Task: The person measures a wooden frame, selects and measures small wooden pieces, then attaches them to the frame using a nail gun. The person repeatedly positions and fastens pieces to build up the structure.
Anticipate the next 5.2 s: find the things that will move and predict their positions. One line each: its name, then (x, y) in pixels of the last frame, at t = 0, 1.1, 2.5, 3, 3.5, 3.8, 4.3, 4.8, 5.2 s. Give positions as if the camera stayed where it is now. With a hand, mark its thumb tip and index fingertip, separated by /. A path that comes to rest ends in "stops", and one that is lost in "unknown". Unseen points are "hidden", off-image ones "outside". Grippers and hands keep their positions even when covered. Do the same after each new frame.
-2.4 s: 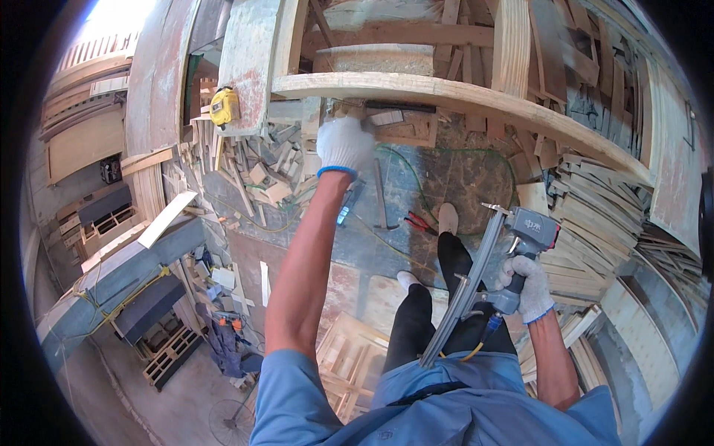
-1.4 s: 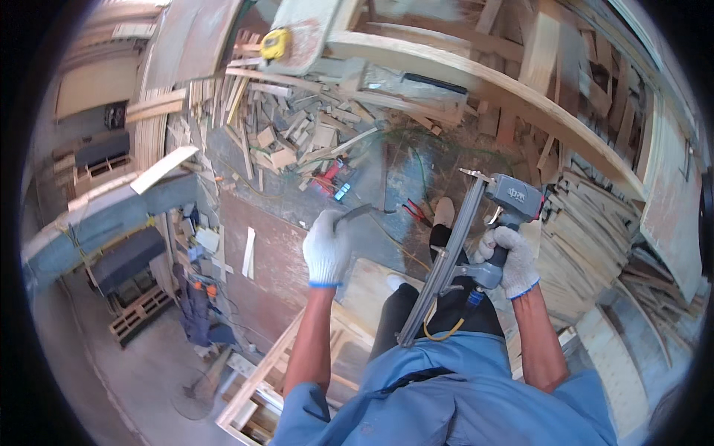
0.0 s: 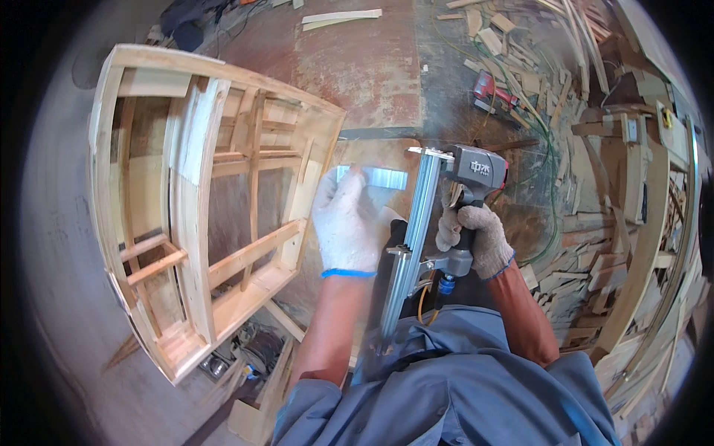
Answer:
gray pneumatic nail gun: (446, 206) (426, 215) (444, 213) (449, 202) (437, 174) (396, 191) (206, 57) (68, 94) (69, 75)
silver strip of nails: (374, 176) (368, 187) (413, 192) hidden hidden hidden hidden hidden hidden
left hand: (358, 172)/(361, 170) (348, 187)/(347, 172) (399, 207)/(400, 195) (399, 249)/(398, 217) (397, 275)/(397, 247) (332, 228)/(332, 207) (136, 328)/(128, 299) (77, 158)/(78, 149) (102, 129)/(106, 122)
right hand: (465, 216)/(453, 204) (443, 216)/(428, 209) (462, 213)/(445, 206) (466, 200)/(460, 202) (448, 166)/(448, 176) (413, 194)/(417, 203) (199, 56)/(221, 41) (63, 106)/(74, 81) unknown

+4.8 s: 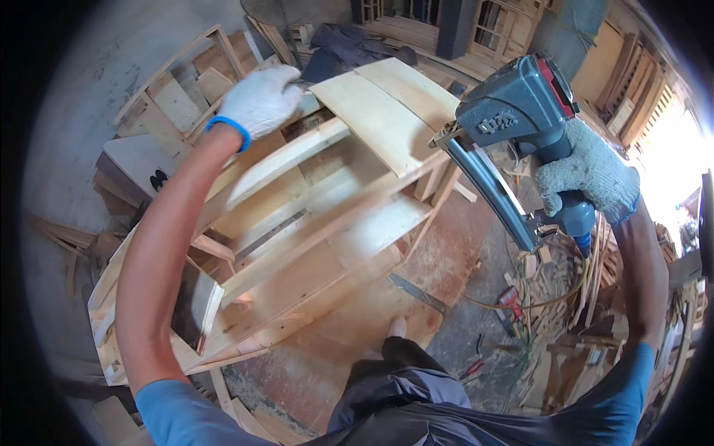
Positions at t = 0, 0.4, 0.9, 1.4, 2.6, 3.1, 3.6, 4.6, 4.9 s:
gray pneumatic nail gun: (522, 145) (450, 48) (409, 49) (404, 50) (388, 52) (424, 66) (402, 76) stops
dark-stained plywood panel: (194, 303) (194, 303) (194, 303) (194, 303) (194, 303) (194, 303) (168, 281) (135, 340) (102, 312)
left hand: (301, 89)/(296, 76) (322, 98)/(323, 94) (329, 102)/(328, 98) (330, 102)/(330, 98) (314, 62)/(325, 69) (196, 149)/(203, 127) (234, 319)/(228, 287) (131, 386)/(118, 372) (109, 358)/(101, 336)
right hand: (541, 176)/(533, 152) (458, 47)/(455, 45) (416, 15)/(410, 27) (407, 16)/(401, 26) (395, 23)/(387, 30) (420, 77)/(406, 71) (410, 98)/(396, 91) (436, 102)/(424, 94) (441, 101)/(427, 92)

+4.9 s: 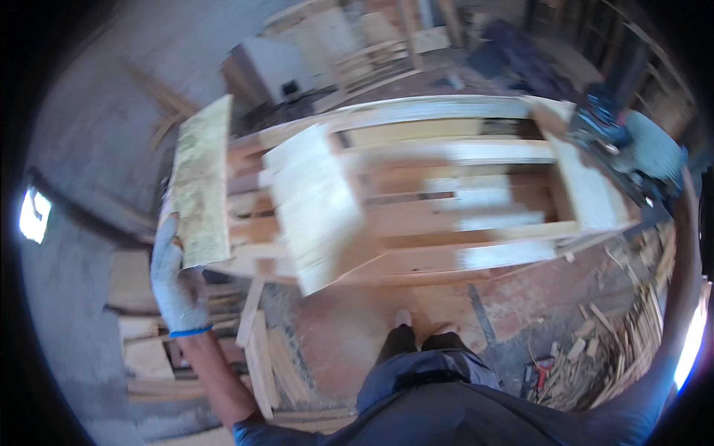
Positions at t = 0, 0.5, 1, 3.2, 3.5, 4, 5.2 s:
gray pneumatic nail gun: (611, 143) (626, 142) (611, 134) (593, 294) (570, 301) (575, 279) (612, 291)
dark-stained plywood panel: (203, 182) (517, 151) (523, 165) (528, 171) (504, 171) (515, 177) (508, 178)
left hand: (186, 231)/(187, 204) (486, 180)/(486, 157) (500, 202)/(508, 170) (503, 157)/(500, 125) (483, 88)/(477, 86) (494, 94)/(491, 96) (473, 108)/(506, 95)
right hand: (629, 182)/(620, 164) (622, 168)/(615, 150) (617, 168)/(608, 147) (590, 332)/(594, 300) (570, 338)/(572, 315) (572, 314)/(571, 302) (596, 326)/(604, 307)

